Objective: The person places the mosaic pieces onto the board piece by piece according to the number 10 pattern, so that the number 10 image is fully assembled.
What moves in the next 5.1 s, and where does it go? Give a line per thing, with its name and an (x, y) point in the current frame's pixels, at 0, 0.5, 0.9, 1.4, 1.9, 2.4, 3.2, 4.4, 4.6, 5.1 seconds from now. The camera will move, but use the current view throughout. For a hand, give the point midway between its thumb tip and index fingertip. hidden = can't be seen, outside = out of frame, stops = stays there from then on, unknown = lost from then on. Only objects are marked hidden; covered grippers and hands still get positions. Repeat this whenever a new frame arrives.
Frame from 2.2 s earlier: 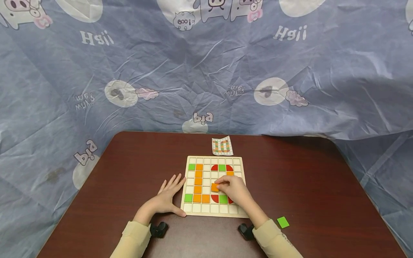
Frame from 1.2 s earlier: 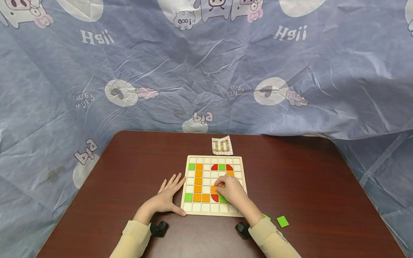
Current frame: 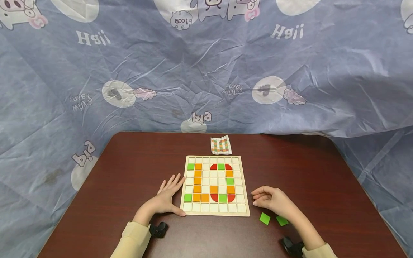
green square mosaic tile: (265, 219) (264, 219) (264, 217) (264, 213) (250, 197) (234, 183) (215, 179) stops
right hand: (257, 199) (264, 215) (264, 220) (264, 217) (255, 197) (241, 183) (220, 178) (222, 178) (229, 178) (250, 186)

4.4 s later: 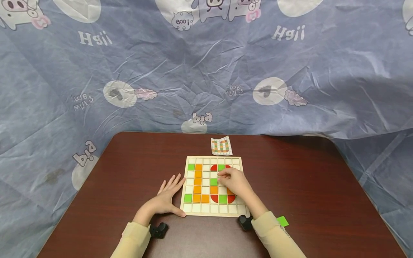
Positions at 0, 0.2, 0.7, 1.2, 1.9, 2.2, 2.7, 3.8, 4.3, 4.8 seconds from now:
green square mosaic tile: (282, 221) (282, 221) (282, 221) (282, 221) (282, 221) (281, 221) (271, 210) (227, 177) (218, 172) (214, 174)
right hand: (223, 178) (229, 178) (251, 187) (271, 204) (283, 224) (283, 225) (273, 213) (234, 176) (223, 171) (219, 172)

